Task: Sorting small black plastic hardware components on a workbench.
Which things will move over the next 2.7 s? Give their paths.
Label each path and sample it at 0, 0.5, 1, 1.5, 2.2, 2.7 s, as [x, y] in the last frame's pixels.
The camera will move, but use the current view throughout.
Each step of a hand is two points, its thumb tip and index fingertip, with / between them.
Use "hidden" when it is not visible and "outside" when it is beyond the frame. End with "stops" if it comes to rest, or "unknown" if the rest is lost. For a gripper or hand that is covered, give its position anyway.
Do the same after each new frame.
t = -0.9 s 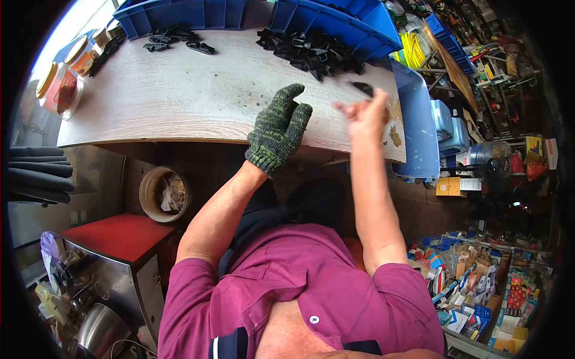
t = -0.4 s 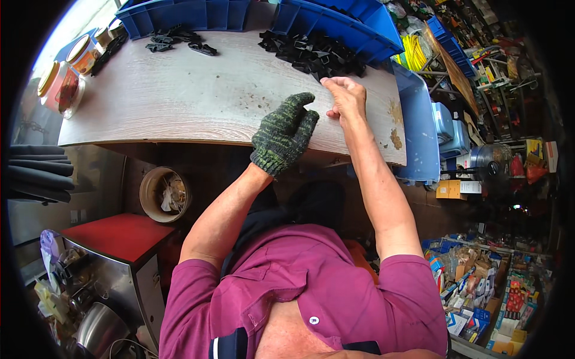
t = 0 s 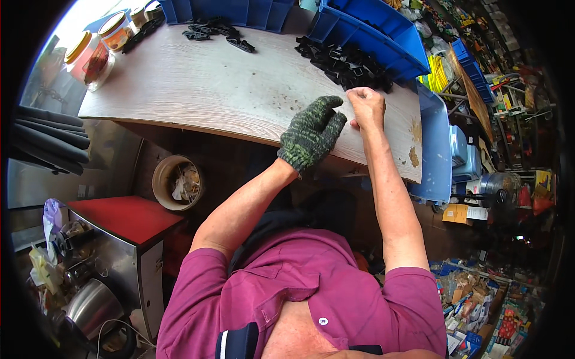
small black plastic piece: hidden [348, 97] [338, 102] [333, 103] [340, 104] [341, 105]
long black plastic clip: [241, 45] [241, 45] [241, 45] [241, 45] [250, 59] [257, 70]
left hand: [340, 119]/[338, 102] [329, 104]/[327, 87] [335, 99]/[336, 87] [272, 62]/[273, 42] [254, 80]/[261, 60] [245, 70]/[238, 66]
right hand: [348, 90]/[349, 92] [347, 89]/[347, 94] [342, 98]/[337, 102] [342, 95]/[338, 109] [349, 98]/[344, 111] [349, 99]/[344, 113]

